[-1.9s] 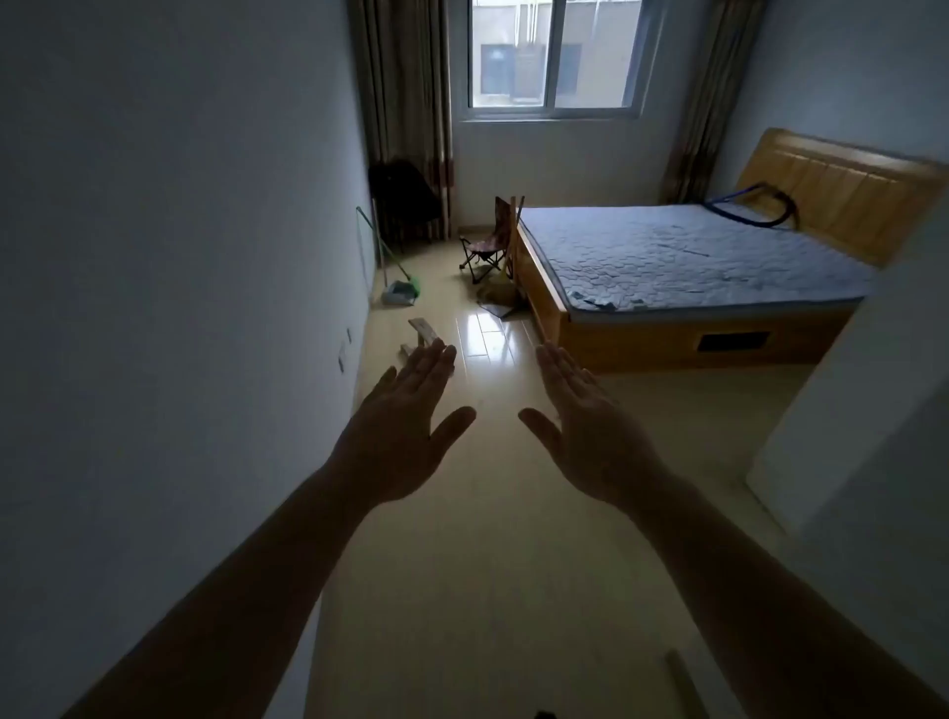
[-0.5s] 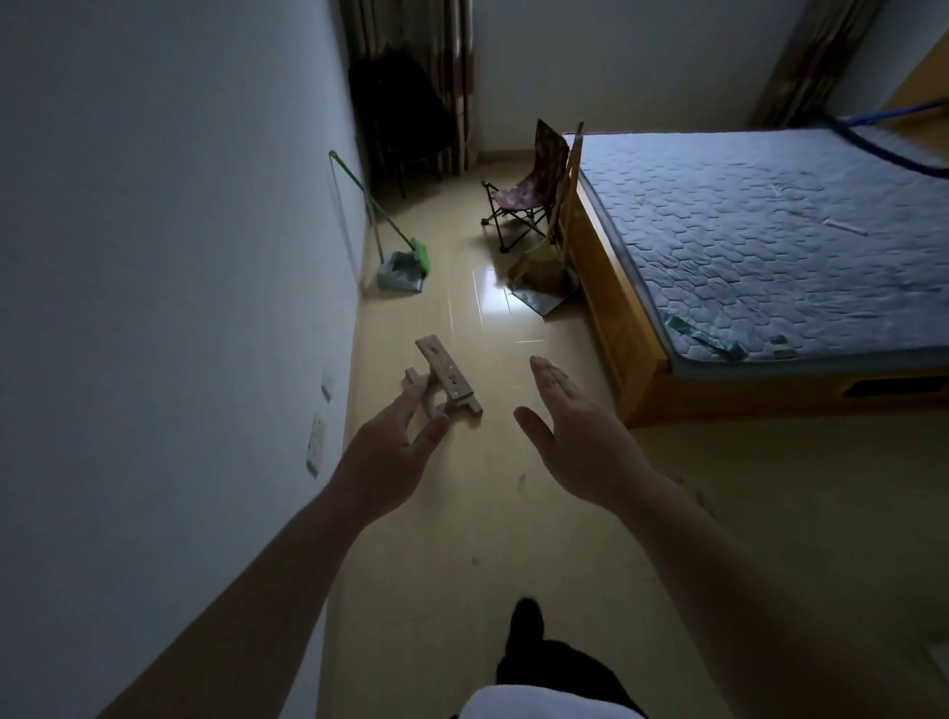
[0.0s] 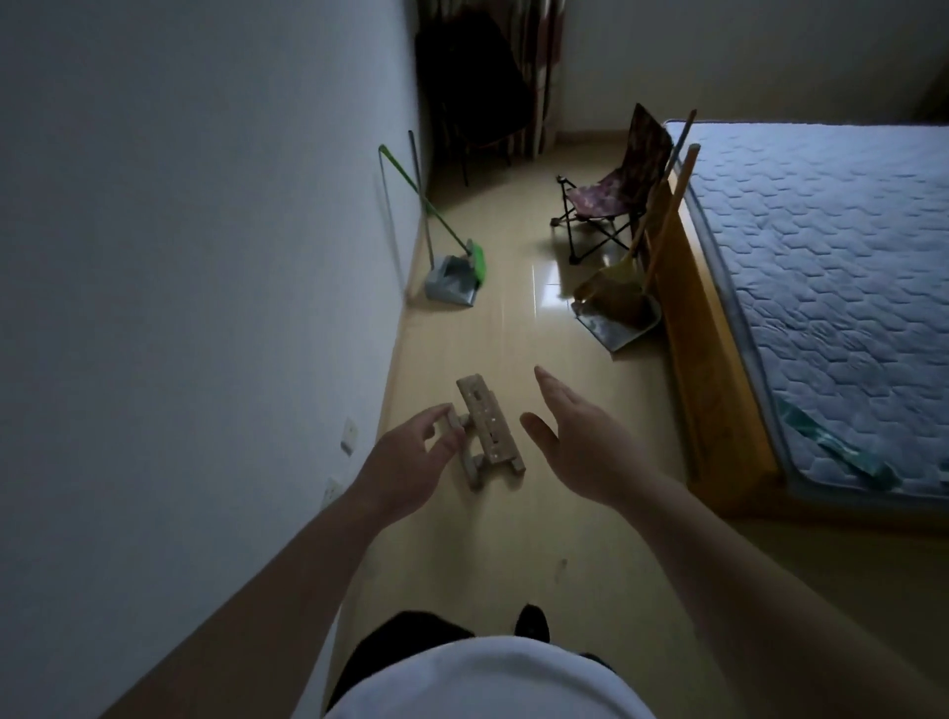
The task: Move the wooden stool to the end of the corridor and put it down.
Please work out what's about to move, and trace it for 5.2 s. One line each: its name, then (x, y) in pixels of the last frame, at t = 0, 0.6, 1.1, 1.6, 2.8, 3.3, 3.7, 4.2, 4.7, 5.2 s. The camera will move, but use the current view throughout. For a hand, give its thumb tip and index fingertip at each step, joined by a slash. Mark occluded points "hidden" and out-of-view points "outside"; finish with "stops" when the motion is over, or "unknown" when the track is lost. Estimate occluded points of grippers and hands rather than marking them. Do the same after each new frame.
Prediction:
small wooden stool: (486, 424) (486, 424) (486, 424) (483, 418) (482, 411) (486, 316) (497, 207) (526, 39) outside outside
left hand: (459, 427)/(447, 401) (429, 280)/(430, 286) (454, 310)/(454, 315) (473, 387)/(470, 395) (481, 383)/(484, 385) (485, 269)/(488, 276) (494, 147)/(492, 163) outside outside outside
right hand: (525, 411)/(538, 359) (467, 267)/(481, 248) (478, 302)/(485, 306) (489, 386)/(495, 396) (487, 369)/(489, 389) (493, 261)/(492, 290) (505, 129)/(505, 169) outside outside outside

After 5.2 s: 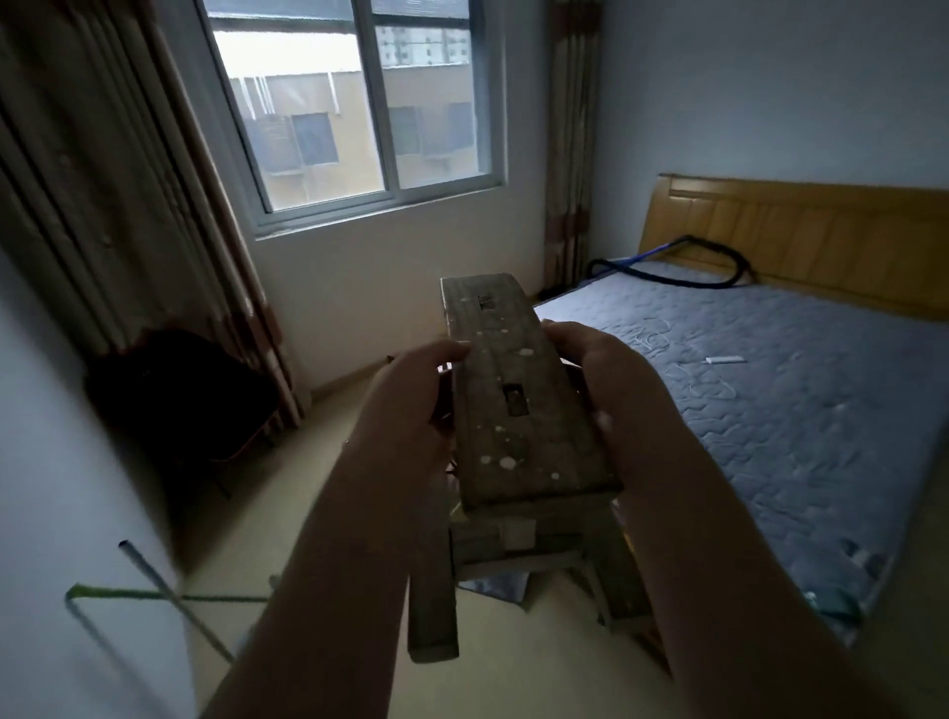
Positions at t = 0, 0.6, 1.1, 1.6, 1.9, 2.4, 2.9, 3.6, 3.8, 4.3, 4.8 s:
small wooden stool: (512, 400) (769, 357) outside outside hidden hidden hidden hidden hidden hidden hidden
left hand: (481, 351)/(490, 354) (758, 315)/(771, 317) outside outside unknown
right hand: (529, 326)/(515, 341) (816, 309)/(798, 317) outside outside unknown

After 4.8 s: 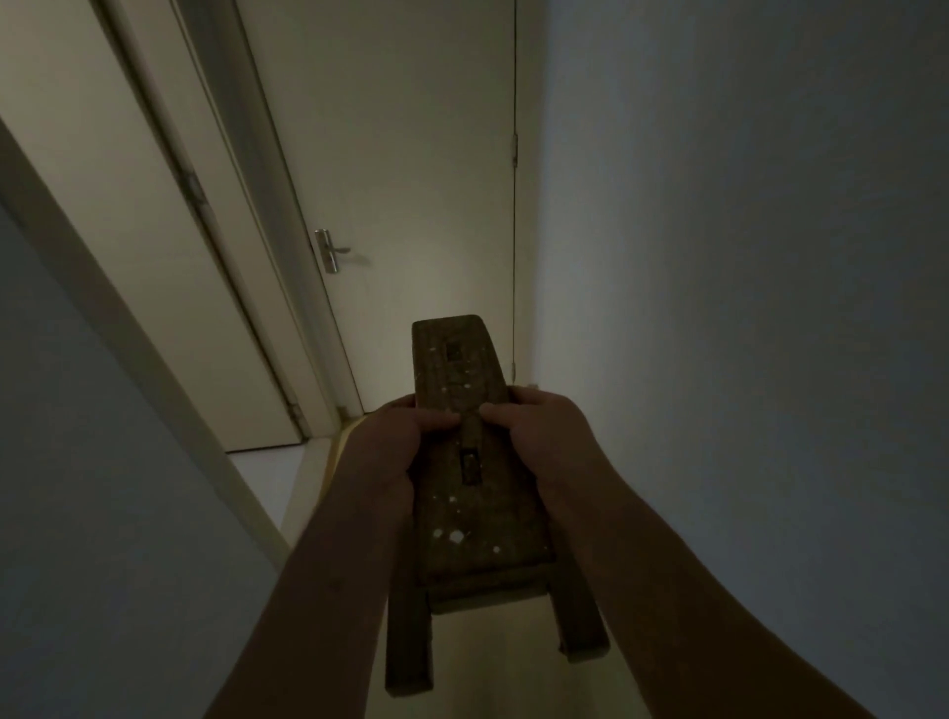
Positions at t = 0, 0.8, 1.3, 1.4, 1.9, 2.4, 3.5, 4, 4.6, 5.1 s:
small wooden stool: (472, 452) (447, 213) (471, 170) (469, 166) (463, 161) (487, 243) (495, 356) (495, 353) (494, 349) (485, 288)
left hand: (458, 418)/(442, 402) (456, 251)/(457, 259) (467, 237)/(469, 248) (466, 238)/(468, 249) (473, 258)/(475, 264) (491, 314)/(492, 319) (494, 408)/(493, 408) (496, 403)/(493, 407) (495, 392)/(492, 397) (489, 355)/(490, 352)
right hand: (487, 400)/(487, 392) (475, 251)/(472, 259) (476, 247)/(474, 253) (475, 247)/(474, 254) (480, 264)/(478, 268) (495, 320)/(495, 326) (506, 405)/(506, 410) (507, 400)/(509, 409) (506, 392)/(512, 401) (507, 350)/(504, 353)

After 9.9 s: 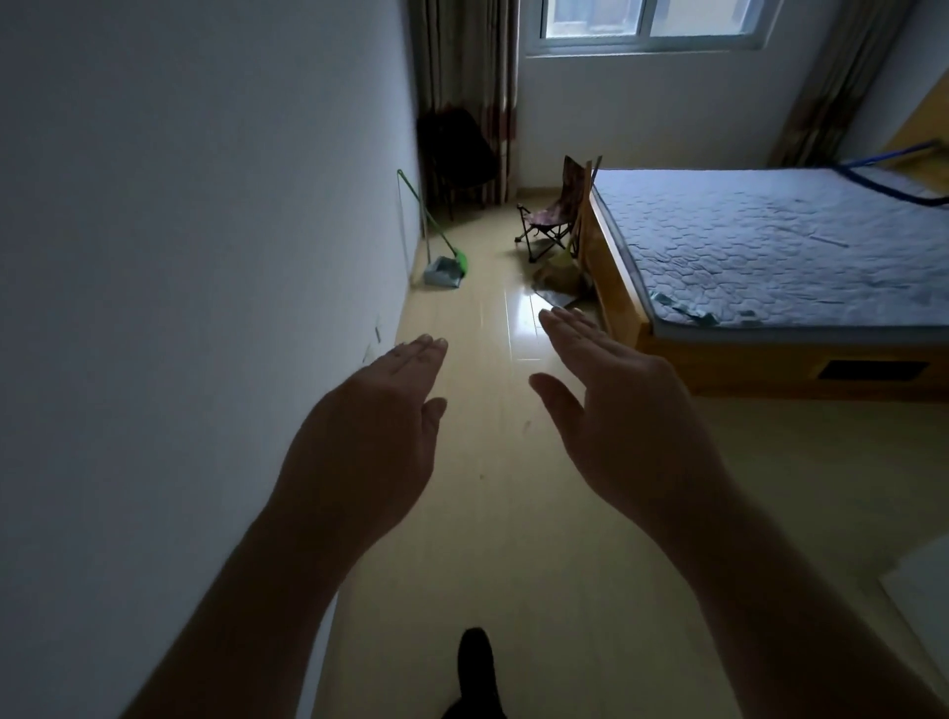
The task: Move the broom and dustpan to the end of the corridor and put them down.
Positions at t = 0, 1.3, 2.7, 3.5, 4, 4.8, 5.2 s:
yellow broom with red-tipped handle: (560, 265) (560, 265) (560, 265) (560, 265) (589, 152) (587, 155) (576, 131)
metal dustpan with wooden handle: (559, 297) (559, 297) (559, 297) (559, 297) (559, 297) (559, 297) (575, 136)
left hand: (441, 412)/(439, 345) (482, 127)/(482, 111) (543, 83)/(552, 79) (577, 96)/(585, 97) (599, 136)/(597, 139) (601, 138)/(602, 142) (585, 130)/(584, 129)
right hand: (538, 376)/(549, 312) (508, 114)/(510, 98) (556, 85)/(564, 78) (583, 90)/(591, 88) (597, 111)/(604, 112) (598, 121)/(605, 124) (591, 133)/(595, 136)

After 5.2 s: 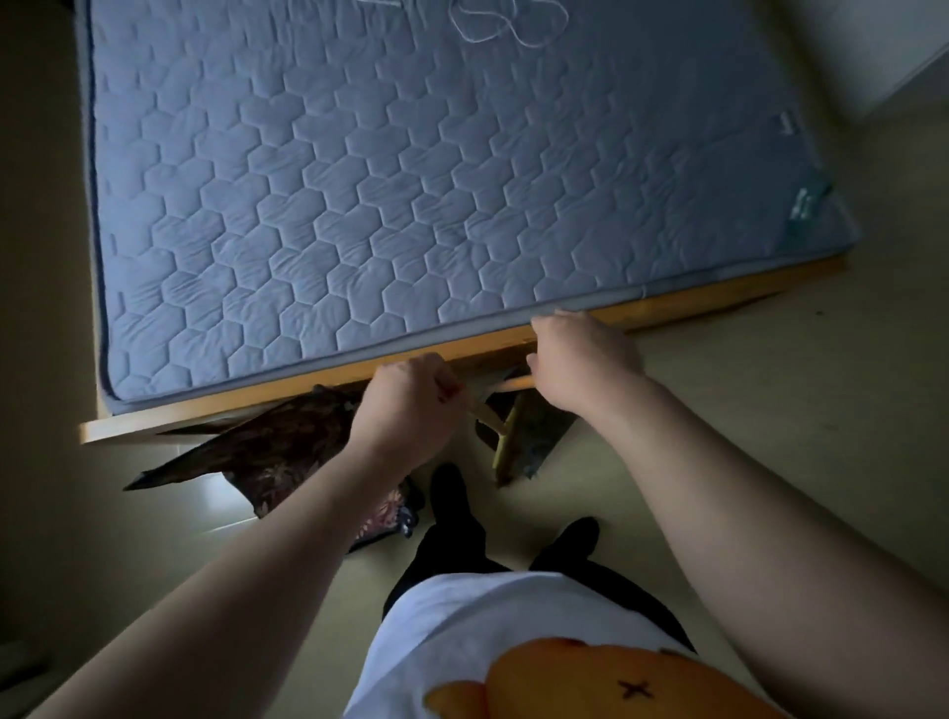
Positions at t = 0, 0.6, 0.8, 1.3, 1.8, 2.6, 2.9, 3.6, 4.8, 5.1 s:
yellow broom with red-tipped handle: (501, 430) (519, 454) (521, 459) (533, 448) (616, 415) (828, 423) (874, 413) outside outside outside
metal dustpan with wooden handle: (540, 430) (562, 439) (560, 446) (574, 442) (653, 482) (874, 521) (923, 488) outside outside outside
left hand: (466, 391)/(451, 393) (614, 423)/(607, 407) (623, 421)/(618, 403) (652, 383)/(660, 382) outside/(928, 324) outside outside outside outside outside
right hand: (544, 356)/(544, 339) (638, 371)/(623, 370) (633, 383)/(612, 385) (661, 398)/(656, 385) (948, 421)/outside outside outside outside outside outside

